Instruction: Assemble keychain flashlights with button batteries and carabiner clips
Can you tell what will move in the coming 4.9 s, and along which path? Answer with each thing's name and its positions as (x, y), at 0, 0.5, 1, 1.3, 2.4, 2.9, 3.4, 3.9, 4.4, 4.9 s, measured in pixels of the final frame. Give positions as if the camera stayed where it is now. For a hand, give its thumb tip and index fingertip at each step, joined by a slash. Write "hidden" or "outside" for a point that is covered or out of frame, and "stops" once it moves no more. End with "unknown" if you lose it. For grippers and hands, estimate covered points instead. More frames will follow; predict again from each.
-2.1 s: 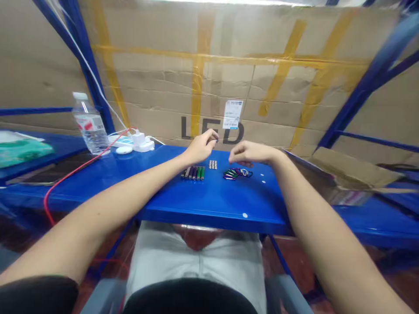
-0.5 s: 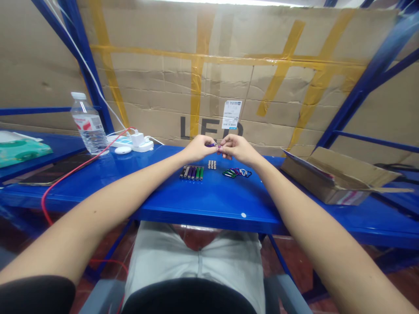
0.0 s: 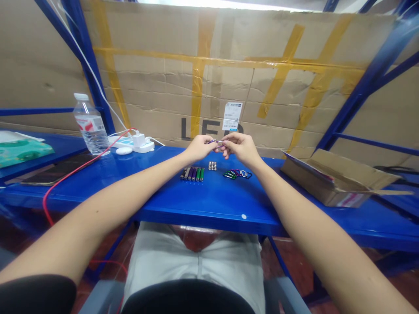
left hand: (219, 144)/(217, 150) (217, 147)/(217, 145) (218, 148)/(223, 147) (217, 146)/(222, 146) (219, 144)/(219, 140) (192, 115)/(213, 127) (194, 117)/(213, 128) stops
right hand: (221, 142)/(223, 141) (226, 146)/(224, 148) (228, 145)/(221, 147) (228, 142)/(224, 143) (220, 148)/(219, 150) stops

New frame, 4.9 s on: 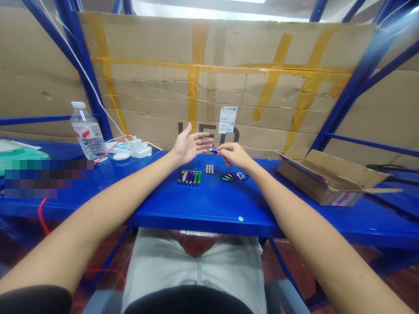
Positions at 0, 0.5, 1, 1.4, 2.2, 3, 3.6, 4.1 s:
purple flashlight body: (214, 151) (216, 149) (216, 149) (215, 149) (209, 157) (209, 163) stops
left hand: (192, 122)/(210, 134) (192, 122)/(210, 135) (192, 122)/(210, 134) (203, 128)/(211, 138) (203, 158)/(206, 157) (202, 163)/(207, 161) (198, 162)/(201, 162) (203, 160)/(207, 161)
right hand: (219, 153)/(216, 156) (218, 149)/(217, 155) (219, 149)/(217, 156) (218, 150)/(216, 155) (218, 159)/(212, 158) (220, 163)/(212, 162) (216, 162)/(213, 160) (216, 163)/(213, 163)

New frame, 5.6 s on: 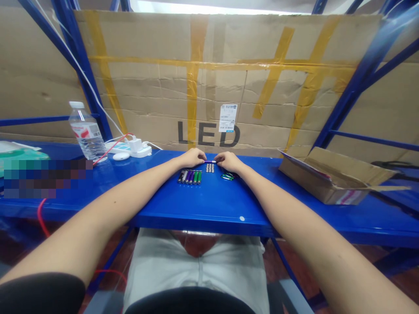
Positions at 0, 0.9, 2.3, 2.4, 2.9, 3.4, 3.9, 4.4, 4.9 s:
green flashlight body: (200, 176) (200, 176) (199, 176) (201, 175) (207, 175) (227, 160) (229, 162) (228, 162) (224, 147)
left hand: (203, 162)/(207, 161) (204, 163)/(206, 162) (201, 169)/(201, 171) (201, 169)/(201, 171) (205, 166)/(205, 168) (200, 166)/(211, 171) stops
right hand: (219, 164)/(213, 161) (220, 163)/(215, 161) (199, 177)/(207, 180) (202, 178)/(208, 180) (210, 181)/(214, 180) (225, 159)/(231, 162) (223, 158)/(230, 161) (224, 158)/(230, 161) (224, 152)/(228, 154)

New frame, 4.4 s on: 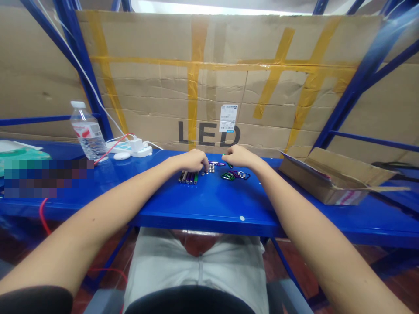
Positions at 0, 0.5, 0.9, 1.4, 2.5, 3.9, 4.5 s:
green flashlight body: (228, 162) (225, 147) (224, 147) (220, 153) (219, 156) (220, 150) (220, 150)
left hand: (198, 165)/(208, 172) (206, 168)/(208, 171) (204, 169)/(204, 170) (200, 170)/(201, 171) (199, 166)/(199, 168) (217, 153)/(220, 154) (217, 155)/(218, 152)
right hand: (225, 158)/(231, 161) (225, 152)/(228, 154) (224, 150)/(229, 152) (221, 157)/(223, 158) (220, 161)/(221, 161) (221, 156)/(216, 153) (224, 152)/(217, 150)

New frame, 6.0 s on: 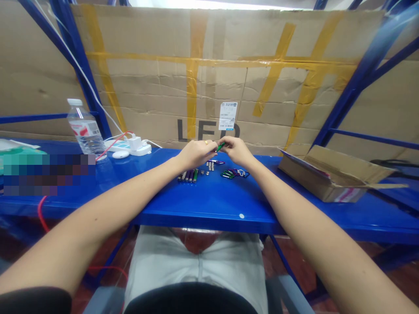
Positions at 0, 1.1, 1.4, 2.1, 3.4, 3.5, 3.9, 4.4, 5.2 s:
green flashlight body: (220, 147) (218, 147) (218, 147) (220, 151) (220, 156) stops
left hand: (216, 153)/(215, 151) (215, 150)/(215, 148) (214, 151)/(216, 149) (203, 166)/(205, 168) (209, 178)/(208, 179) (209, 179)/(209, 179) (209, 180)/(209, 180) (213, 163)/(216, 163) (215, 158)/(217, 157)
right hand: (221, 149)/(217, 147) (219, 152)/(218, 148) (218, 153)/(218, 148) (219, 157)/(218, 154) (220, 163)/(218, 158) stops

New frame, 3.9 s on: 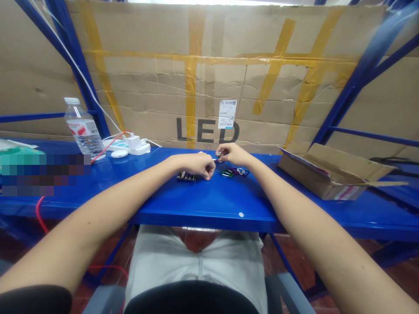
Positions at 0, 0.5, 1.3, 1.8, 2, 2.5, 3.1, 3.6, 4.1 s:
green flashlight body: (220, 155) (221, 154) (220, 153) (221, 153) (220, 153) (220, 153) (218, 166) stops
left hand: (208, 178)/(209, 178) (212, 162)/(215, 162) (214, 156)/(216, 155) (215, 157)/(216, 157) (215, 158)/(215, 157) (210, 159)/(212, 161) (206, 171)/(208, 171) (207, 164)/(209, 163) (210, 159)/(214, 158)
right hand: (221, 161)/(218, 156) (220, 162)/(218, 157) (219, 162)/(216, 158) (219, 162)/(219, 158) (218, 162)/(219, 158) (218, 161)/(219, 158) (219, 176)/(214, 172) (218, 175)/(214, 172) (221, 172)/(214, 169)

